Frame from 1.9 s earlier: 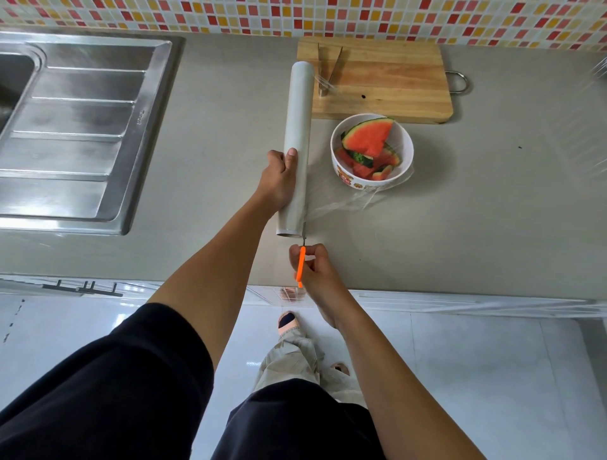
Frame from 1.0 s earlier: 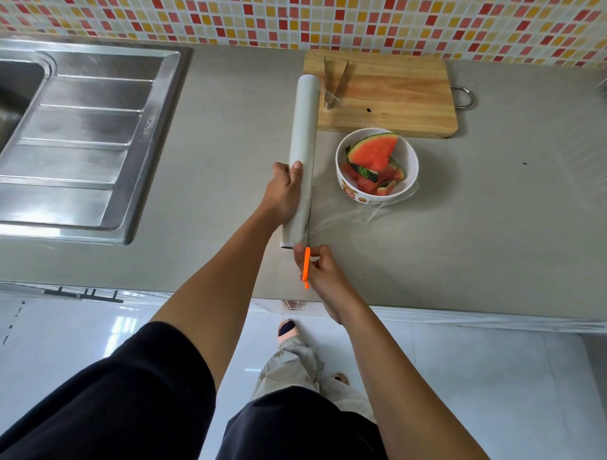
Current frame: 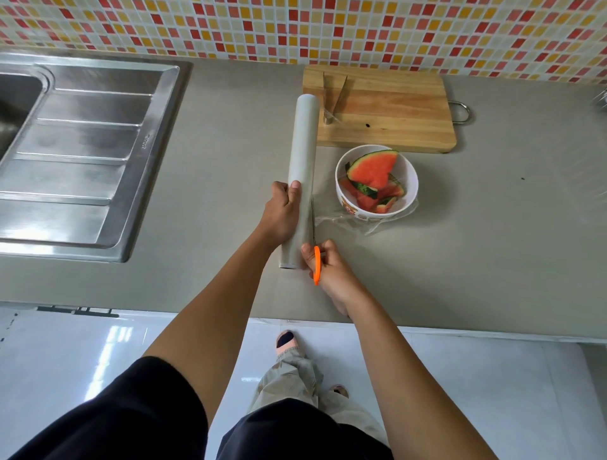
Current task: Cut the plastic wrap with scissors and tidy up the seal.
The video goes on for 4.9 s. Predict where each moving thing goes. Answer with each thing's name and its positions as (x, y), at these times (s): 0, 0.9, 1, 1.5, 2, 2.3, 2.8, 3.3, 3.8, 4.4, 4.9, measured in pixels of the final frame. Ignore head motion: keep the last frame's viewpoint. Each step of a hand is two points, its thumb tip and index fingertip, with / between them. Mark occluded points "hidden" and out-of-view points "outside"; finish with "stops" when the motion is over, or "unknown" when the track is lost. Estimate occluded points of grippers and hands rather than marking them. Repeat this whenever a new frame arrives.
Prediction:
roll of plastic wrap: (302, 179) (301, 180) (301, 180) (302, 181) (301, 182) (302, 184) (301, 186) (299, 186) (291, 188) (277, 189) (262, 194)
orange-handled scissors: (316, 248) (318, 249) (321, 265) (313, 255) (316, 234) (318, 219) (320, 204) (320, 187) (318, 171) (314, 159) (310, 154)
left hand: (296, 180)/(293, 194) (295, 179)/(293, 195) (295, 179)/(293, 195) (296, 180)/(294, 196) (295, 181)/(293, 196) (295, 181)/(293, 196) (294, 184)/(293, 200) (289, 184)/(290, 200) (280, 186)/(280, 202) (267, 187)/(266, 203) (253, 189)/(252, 205)
right hand: (299, 244)/(311, 257) (302, 248)/(313, 265) (304, 264)/(318, 281) (298, 249)/(309, 268) (301, 230)/(313, 246) (302, 214)/(311, 231) (304, 198)/(307, 213) (304, 178)/(309, 198) (303, 160)/(308, 186) (299, 150)/(307, 173) (294, 145)/(301, 170)

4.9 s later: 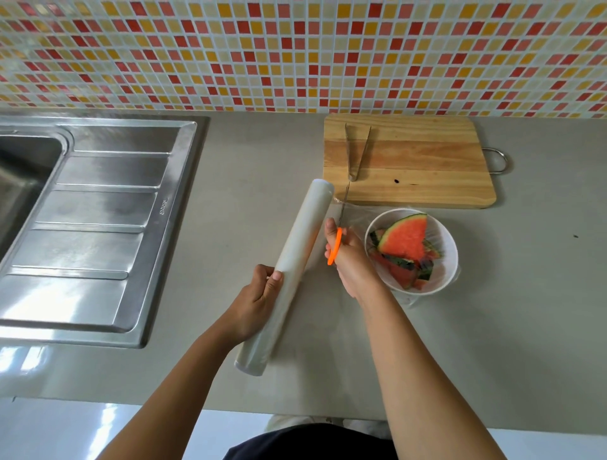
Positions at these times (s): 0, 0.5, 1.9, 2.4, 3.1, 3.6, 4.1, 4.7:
roll of plastic wrap: (288, 272) (289, 260) (278, 257) (275, 258) (225, 259) stops
orange-handled scissors: (340, 227) (333, 252) (327, 219) (329, 213) (270, 264) stops
left hand: (279, 269)/(278, 284) (280, 256)/(278, 272) (268, 252)/(267, 268) (262, 252)/(261, 268) (227, 263)/(214, 269) (248, 232)/(222, 221) (344, 225)/(368, 252) (364, 265)/(366, 259)
right hand: (322, 218)/(329, 242) (319, 237)/(323, 258) (310, 208)/(319, 229) (312, 199)/(320, 224) (262, 273)/(274, 270) (327, 238)/(328, 239) (436, 181)/(415, 218) (405, 185)/(405, 188)

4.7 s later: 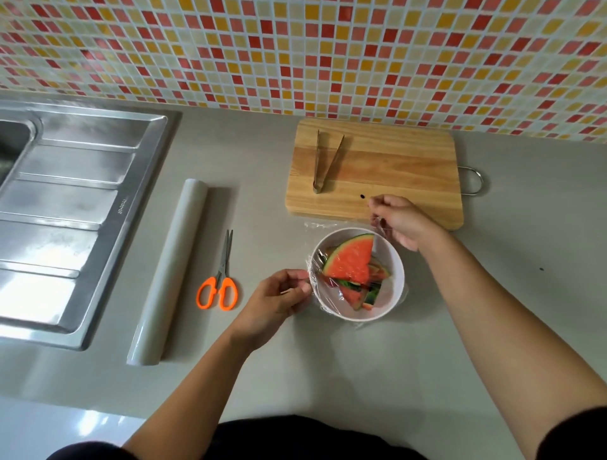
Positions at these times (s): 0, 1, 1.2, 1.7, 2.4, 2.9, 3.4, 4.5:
white bowl of watermelon: (357, 274) (353, 271) (350, 265) (346, 260) (334, 268) stops
clear sheet of plastic wrap: (354, 270) (346, 269) (341, 263) (344, 260) (334, 266) stops
left hand: (309, 287)/(315, 279) (301, 302)/(299, 311) (278, 297)/(274, 303) (289, 254)/(296, 264) (278, 219)/(293, 235) (280, 209)/(293, 224) (281, 206)/(294, 221) (293, 222)/(293, 227)
right hand: (367, 202)/(365, 206) (328, 208)/(322, 199) (345, 199)/(341, 191) (363, 178)/(357, 223) (380, 223)/(357, 236) (364, 216)/(354, 225) (368, 212)/(352, 217) (385, 249)/(382, 227)

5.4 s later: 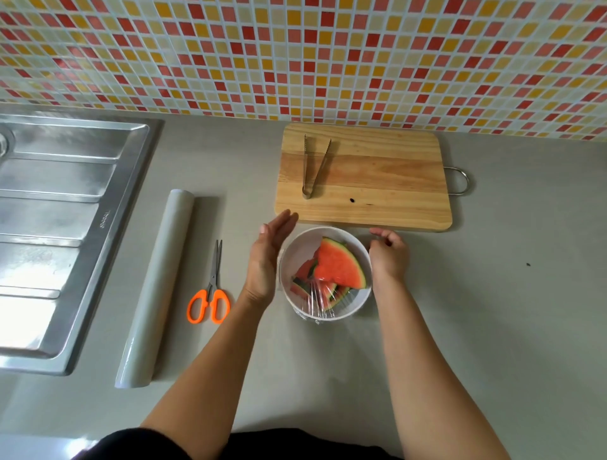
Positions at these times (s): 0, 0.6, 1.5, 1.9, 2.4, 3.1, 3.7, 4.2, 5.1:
left hand: (266, 226)/(291, 216) (288, 232)/(303, 228) (287, 234)/(301, 229) (278, 229)/(294, 227) (296, 208)/(331, 223) (276, 216)/(313, 219) (276, 235)/(306, 234) (286, 225)/(313, 223) (286, 229)/(306, 219)
right hand: (378, 250)/(369, 231) (376, 242)/(372, 234) (391, 228)/(353, 218) (387, 224)/(355, 221) (388, 224)/(337, 223) (413, 270)/(394, 244) (415, 274)/(391, 256) (399, 275)/(376, 252) (393, 282)/(377, 257)

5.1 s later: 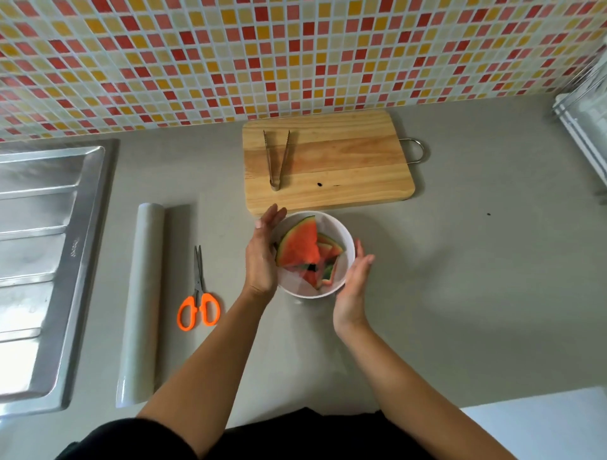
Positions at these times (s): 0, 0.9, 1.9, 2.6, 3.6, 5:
left hand: (259, 220)/(278, 208) (262, 225)/(270, 210) (265, 200)/(291, 201) (289, 211)/(292, 212) (272, 222)/(277, 219) (255, 219)/(284, 209)
right hand: (367, 249)/(351, 231) (355, 230)/(340, 211) (351, 195)/(313, 201) (311, 208)/(313, 210) (325, 199)/(322, 208) (365, 212)/(330, 204)

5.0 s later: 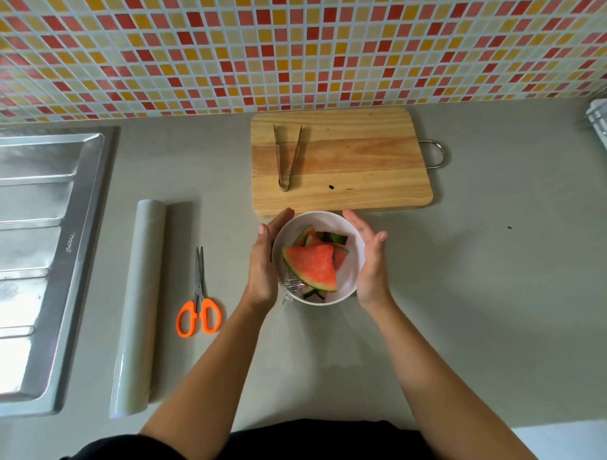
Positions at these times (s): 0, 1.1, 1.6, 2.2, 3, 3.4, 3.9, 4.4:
white bowl of watermelon: (319, 258) (303, 252) (309, 252) (314, 254) (311, 253) (308, 247) (301, 245) (300, 243)
clear sheet of plastic wrap: (319, 258) (303, 252) (309, 252) (314, 254) (311, 253) (308, 247) (301, 245) (300, 243)
left hand: (262, 225)/(293, 214) (234, 229)/(255, 211) (247, 215)/(285, 212) (244, 209)/(287, 234) (255, 252)/(263, 234) (249, 252)/(247, 235) (245, 223)/(241, 202) (285, 240)/(257, 209)
right hand: (383, 227)/(344, 211) (366, 212)/(352, 210) (355, 221)/(334, 230) (364, 231)/(345, 230) (311, 305)/(347, 219) (312, 302)/(370, 218) (352, 273)/(352, 255) (338, 215)/(327, 200)

